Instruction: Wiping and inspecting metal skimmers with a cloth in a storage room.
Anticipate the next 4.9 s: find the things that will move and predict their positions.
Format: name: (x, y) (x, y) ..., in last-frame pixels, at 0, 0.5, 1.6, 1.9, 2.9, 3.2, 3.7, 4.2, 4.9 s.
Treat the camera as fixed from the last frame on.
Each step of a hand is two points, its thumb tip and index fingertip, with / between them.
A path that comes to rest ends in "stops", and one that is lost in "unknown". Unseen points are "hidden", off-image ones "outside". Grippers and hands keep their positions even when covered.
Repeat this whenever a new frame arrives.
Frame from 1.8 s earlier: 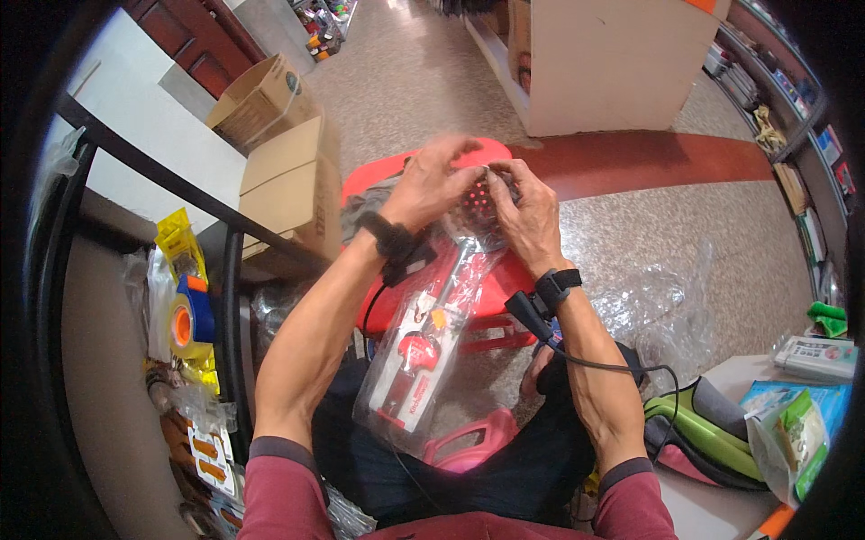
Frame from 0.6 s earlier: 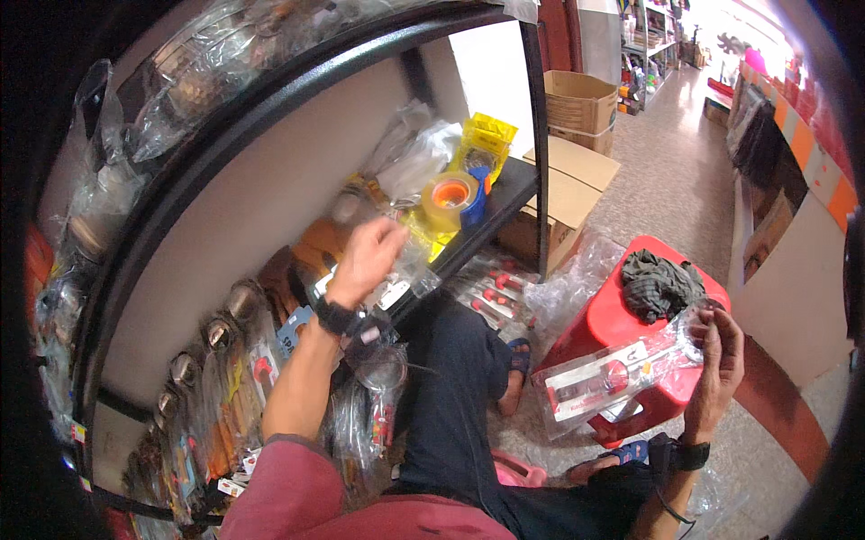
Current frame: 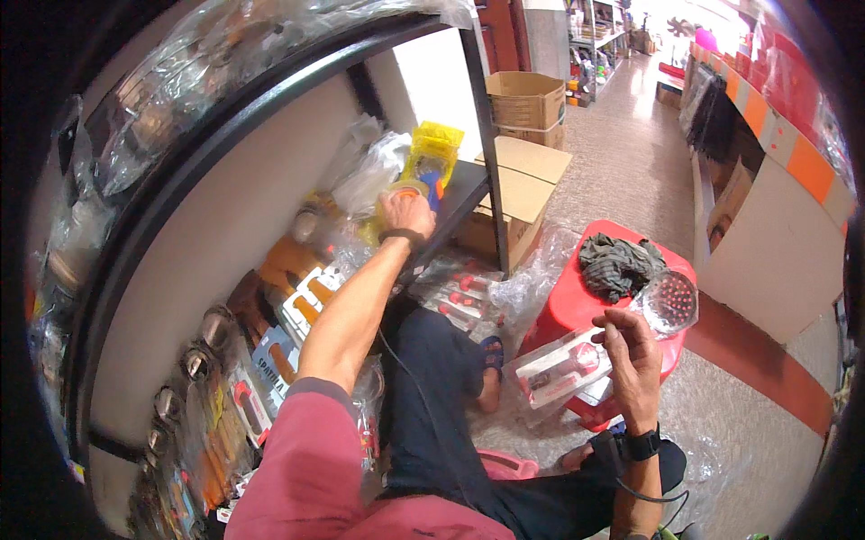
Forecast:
blue and orange tape dispenser: (412, 200) (540, 303) (547, 353) (547, 366) (533, 387) (534, 376) (429, 180) (400, 196) (408, 204)
left hand: (431, 214)/(419, 209) (512, 343)/(510, 312) (522, 379)/(521, 351) (516, 392)/(517, 366) (512, 413)/(507, 387) (526, 388)/(509, 382) (434, 190)/(416, 187) (417, 205)/(399, 197) (615, 330)/(608, 324)
right hand: (609, 330)/(606, 315) (609, 311)/(604, 292) (595, 342)/(579, 335) (593, 343)/(576, 347) (590, 369)/(596, 367) (585, 380)/(592, 377) (620, 349)/(621, 336) (625, 344)/(622, 324) (609, 356)/(607, 334)

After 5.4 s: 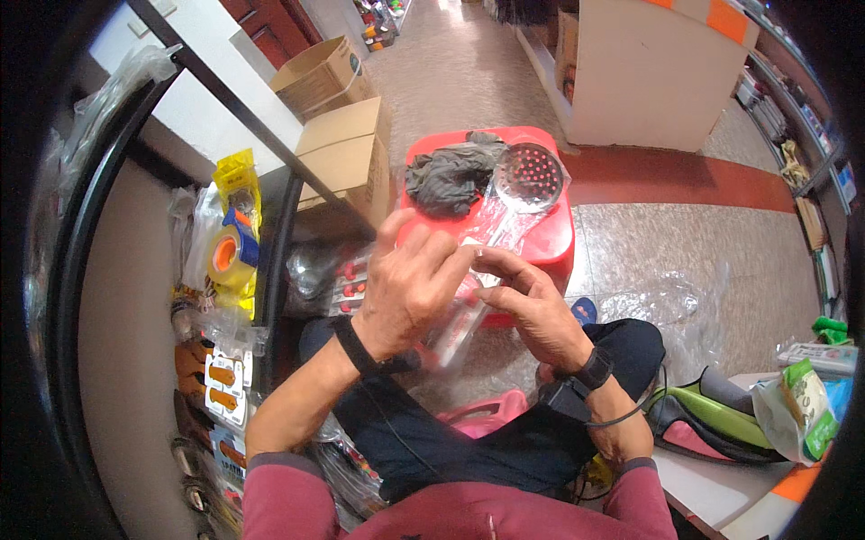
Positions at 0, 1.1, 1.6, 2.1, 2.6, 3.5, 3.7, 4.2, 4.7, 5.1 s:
perforated metal skimmer in clear plastic sleeve: (489, 240) (489, 240) (481, 255) stops
left hand: (457, 264)/(470, 251) (467, 280)/(475, 268) (452, 212)/(455, 208) (467, 183)/(469, 182) (479, 160)/(481, 161) (518, 137)/(515, 135) (525, 137)/(524, 134) stops
right hand: (484, 291)/(470, 256) (519, 274)/(507, 229) (535, 161)/(550, 153) (537, 159)/(537, 153) (540, 157)/(535, 154) (545, 152)/(532, 154) (547, 152)/(531, 152) (551, 152)/(530, 151) (554, 157)/(530, 156) (532, 159)/(528, 153)

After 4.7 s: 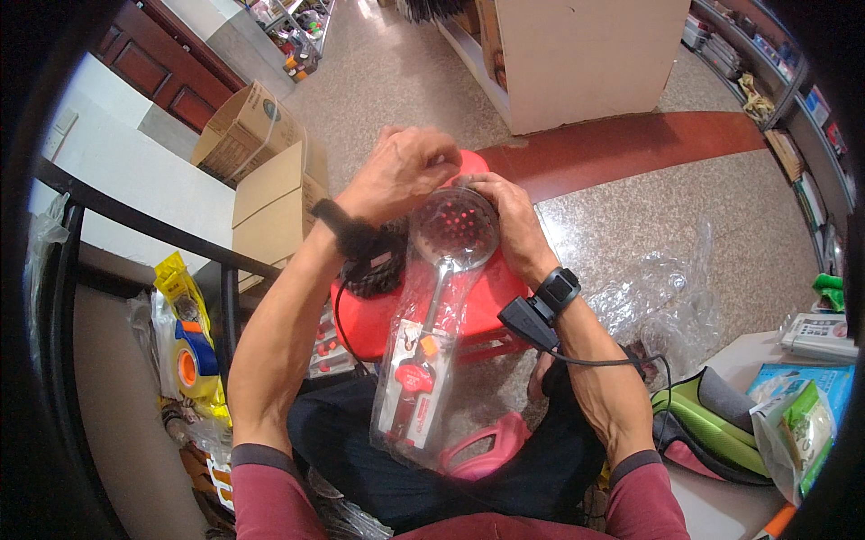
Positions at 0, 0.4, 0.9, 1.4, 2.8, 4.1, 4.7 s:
left hand: (449, 166)/(447, 161) (451, 170)/(448, 162) (444, 165)/(462, 137) (440, 173)/(443, 160) (446, 180)/(451, 165) (444, 188)/(440, 178) (442, 189)/(431, 191)
right hand: (487, 185)/(461, 188) (461, 198)/(457, 187) (463, 198)/(454, 188) (465, 199)/(456, 191) (472, 181)/(458, 192) (459, 198)/(461, 182) (463, 192)/(462, 188)

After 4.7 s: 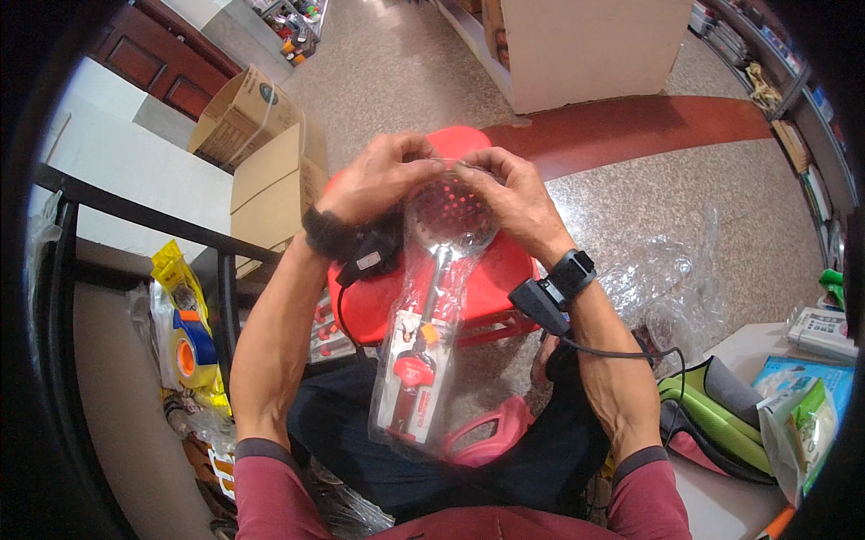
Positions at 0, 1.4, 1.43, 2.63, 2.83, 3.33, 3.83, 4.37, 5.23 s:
perforated metal skimmer in clear plastic sleeve: (430, 305) (426, 303) (425, 303) (446, 306) (452, 305) (456, 297) (460, 292) (460, 299) (485, 353)
left hand: (442, 166)/(431, 168) (445, 161)/(446, 156) (440, 162)/(441, 154) (431, 419)/(442, 402) (441, 421)/(449, 402) (451, 404)/(453, 396) (452, 399)/(455, 389) (416, 378)/(433, 359) (452, 446)/(459, 426)
right hand: (465, 169)/(464, 165) (464, 154)/(469, 164) (465, 153)/(469, 160) (522, 266)/(523, 249) (476, 334)/(463, 324) (465, 345)/(443, 347) (470, 344)/(448, 347) (452, 371)/(448, 352) (532, 287)/(520, 262)

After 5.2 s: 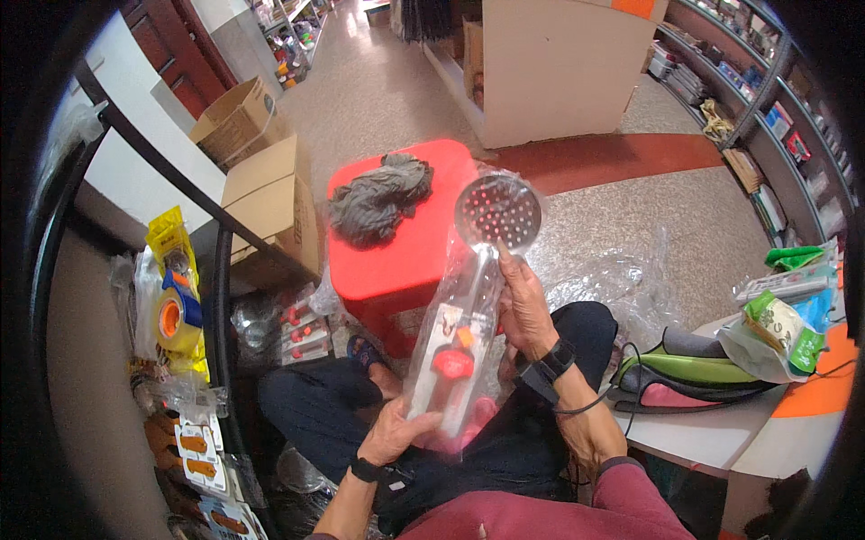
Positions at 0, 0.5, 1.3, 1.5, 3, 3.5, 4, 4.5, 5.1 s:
perforated metal skimmer in clear plastic sleeve: (466, 317) (475, 328) (464, 327) (453, 333) (245, 458) (300, 413) (313, 418) (314, 424) (304, 419)
left hand: (436, 415)/(440, 400) (431, 429)/(432, 412) (427, 384)/(408, 352) (395, 322)/(371, 287) (397, 441)/(387, 398) (342, 425)/(341, 406) (321, 418)/(329, 422) (326, 424)/(334, 435) (347, 402)/(349, 399)
right hand: (506, 252)/(494, 244) (517, 217)/(514, 210) (474, 266)/(471, 242) (464, 277)/(455, 255) (421, 200)/(405, 167) (297, 297)/(306, 258) (282, 497)/(253, 478) (265, 450)/(215, 438) (441, 257)/(426, 270)

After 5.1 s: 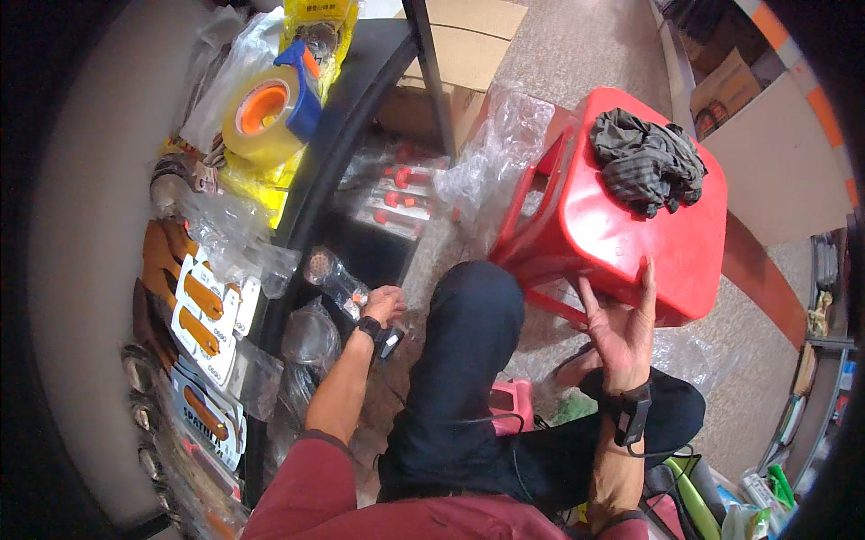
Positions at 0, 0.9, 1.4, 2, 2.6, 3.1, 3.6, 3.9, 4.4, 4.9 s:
bunch of plastic-wrapped skimmers with red labels: (383, 196) (383, 196) (387, 178) (384, 211) (385, 211) (400, 239) (500, 211) stops
left hand: (399, 292)/(401, 290) (439, 210)/(433, 208) (451, 179)/(441, 168) (386, 235)/(369, 232) (370, 237)/(385, 242) (408, 299)/(408, 291) (478, 253)/(471, 240) (426, 206)/(420, 199) (431, 176)/(428, 173) (394, 205)/(379, 210)
right hand: (653, 268)/(615, 255) (664, 233)/(641, 219) (630, 260)/(618, 258) (487, 221)/(484, 226) (399, 237)/(417, 237) (440, 308)/(444, 293) (497, 279)/(499, 283) (509, 267)/(523, 260) (514, 275)/(522, 266) (517, 274)/(521, 265)

